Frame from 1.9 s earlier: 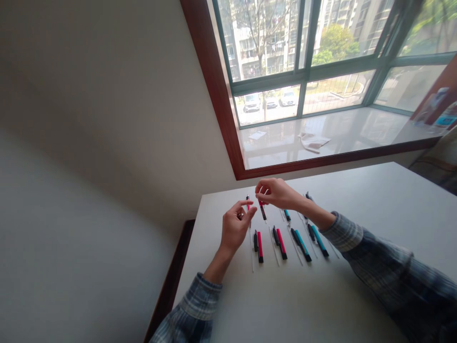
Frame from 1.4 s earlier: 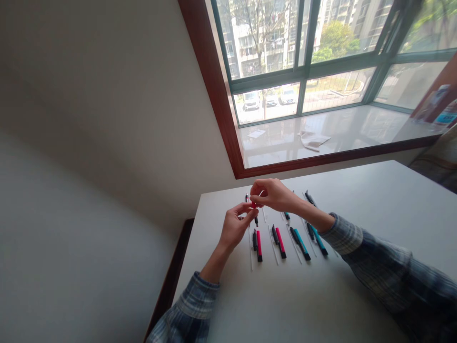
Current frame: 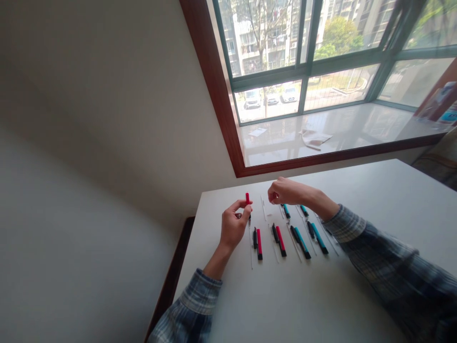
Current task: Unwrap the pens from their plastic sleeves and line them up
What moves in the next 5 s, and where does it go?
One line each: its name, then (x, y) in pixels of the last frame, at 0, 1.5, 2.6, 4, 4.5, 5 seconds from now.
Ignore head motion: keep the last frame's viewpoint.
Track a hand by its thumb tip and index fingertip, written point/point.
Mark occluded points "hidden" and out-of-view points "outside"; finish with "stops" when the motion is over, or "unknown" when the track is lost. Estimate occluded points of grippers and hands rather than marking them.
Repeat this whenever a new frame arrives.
thin white ink refill: (264, 209) (264, 209) (264, 209) (264, 209) (264, 209) (261, 198)
right hand: (274, 202)/(273, 205) (256, 199)/(254, 199) (265, 201)/(265, 200) (264, 200)/(267, 202) (271, 196)/(267, 198) (266, 201)/(268, 202)

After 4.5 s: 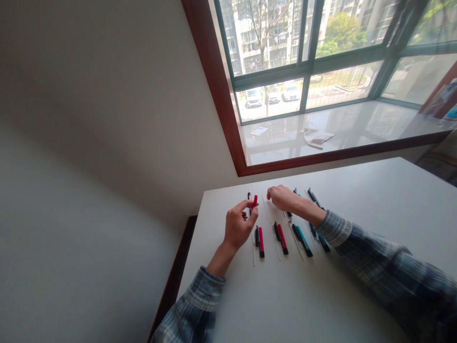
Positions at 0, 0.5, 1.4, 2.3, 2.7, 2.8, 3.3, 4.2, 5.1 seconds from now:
red pen barrel: (255, 202) (255, 199) (229, 204) (238, 209) (239, 210) (239, 210) (235, 208) (234, 207) (239, 212)
thin white ink refill: (265, 208) (262, 202) (247, 202) (253, 212) (254, 213) (254, 213) (253, 209) (255, 209) (251, 205)
left hand: (258, 208)/(259, 206) (258, 206)/(259, 205) (246, 198)/(247, 201) (255, 205)/(254, 212) (256, 206)/(255, 212) (256, 206)/(256, 212) (252, 202)/(254, 206) (252, 201)/(251, 206) (253, 206)/(251, 210)
right hand: (272, 196)/(269, 199) (268, 201)/(269, 202) (251, 198)/(252, 202) (258, 197)/(254, 191) (256, 197)/(251, 191) (256, 197)/(250, 191) (255, 195)/(247, 187) (254, 199)/(240, 182) (269, 182)/(262, 180)

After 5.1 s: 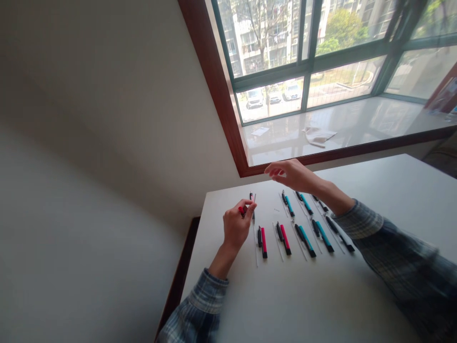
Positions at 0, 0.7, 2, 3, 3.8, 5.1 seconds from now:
tiny metal spring: (276, 209) hidden hidden hidden (260, 183) (260, 195)
right hand: (272, 178)/(265, 177) (286, 208)/(286, 204) (280, 206)/(278, 211) (264, 206)/(261, 206) (264, 181)/(260, 184) (261, 198)/(254, 194)

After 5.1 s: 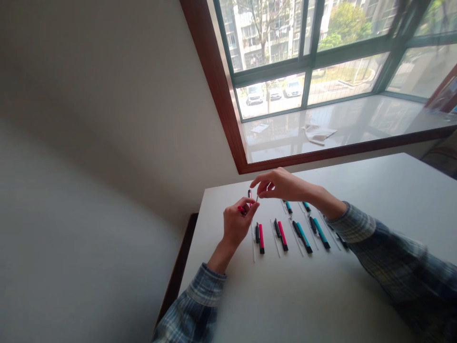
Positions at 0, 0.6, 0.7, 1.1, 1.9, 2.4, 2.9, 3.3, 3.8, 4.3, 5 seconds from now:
red pen barrel: (241, 209) (234, 206) (230, 205) (228, 202) (239, 199) (249, 202) (249, 202) (250, 202) (234, 195) (237, 193) (240, 202)
black pen grip section: (245, 208) hidden hidden hidden hidden hidden hidden hidden (244, 201) (249, 192) (259, 179)
thin white ink refill: (256, 200) (254, 206) (251, 202) (246, 196) (252, 178) (248, 180) (249, 188) (250, 188) (220, 186) (225, 185) (242, 190)
left hand: (258, 203)/(256, 207) (256, 200)/(255, 204) (252, 198)/(251, 202) (247, 193)/(247, 197) (246, 199)/(250, 203) (256, 202)/(257, 210) (256, 201)/(260, 207) (257, 202)/(260, 206) (238, 190)/(246, 187) (242, 187)/(252, 184) (245, 200)/(250, 204)
right hand: (259, 197)/(252, 192) (256, 203)/(254, 201) (255, 206)/(254, 203) (249, 208)/(251, 205) (250, 186)/(252, 181) (247, 191)/(248, 187) (249, 196)/(247, 196) (249, 194)/(251, 197) (248, 196)/(249, 195) (243, 200)/(242, 200) (260, 172)/(261, 173)

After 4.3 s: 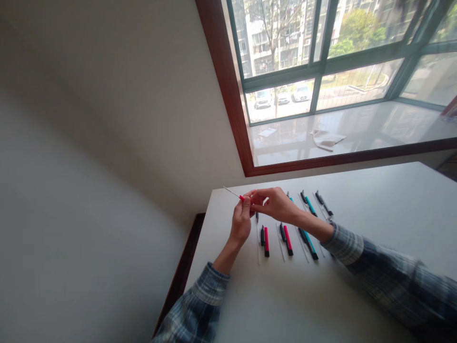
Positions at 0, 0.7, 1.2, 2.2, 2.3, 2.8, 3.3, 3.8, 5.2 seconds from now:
red pen barrel: (243, 200) (246, 209) (249, 209) (251, 209) (251, 210) (252, 208) stops
black pen grip section: (255, 200) (264, 188) (261, 186) (253, 200) (253, 201) (255, 203) (261, 205) stops
thin white ink refill: (232, 192) (248, 198) (254, 197) hidden hidden hidden hidden hidden hidden
left hand: (248, 195)/(257, 192) (251, 207)/(255, 211) (254, 208)/(255, 218) (257, 207)/(258, 216) (257, 207)/(258, 216) (258, 208)/(258, 216) (260, 210)/(262, 204) (258, 209)/(260, 207) (260, 210)/(259, 218)
right hand: (249, 207)/(248, 207) (266, 182)/(266, 182) (265, 181)/(264, 177) (255, 196)/(254, 194) (255, 197)/(254, 194) (256, 199)/(264, 199) (261, 197)/(277, 208) (261, 200)/(268, 203) (265, 205)/(271, 207)

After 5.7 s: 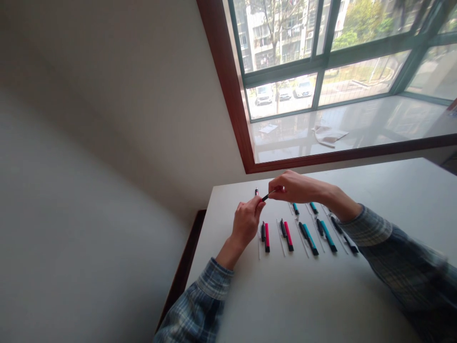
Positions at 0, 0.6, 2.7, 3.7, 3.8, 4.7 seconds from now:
red pen barrel: (260, 202) (260, 203) (254, 193) (270, 193) (270, 196) (263, 197)
black pen grip section: (266, 197) (266, 199) (266, 198) (277, 205) (276, 207) (267, 209)
left hand: (264, 201)/(263, 209) (266, 203)/(265, 208) (243, 189)/(238, 187) (258, 203)/(261, 198) (260, 204)/(264, 202) (264, 203)/(265, 200)
right hand: (269, 195)/(278, 200) (266, 194)/(282, 201) (270, 203)/(277, 205) (273, 199)/(272, 192) (272, 201)/(271, 195) (264, 200)/(264, 198)

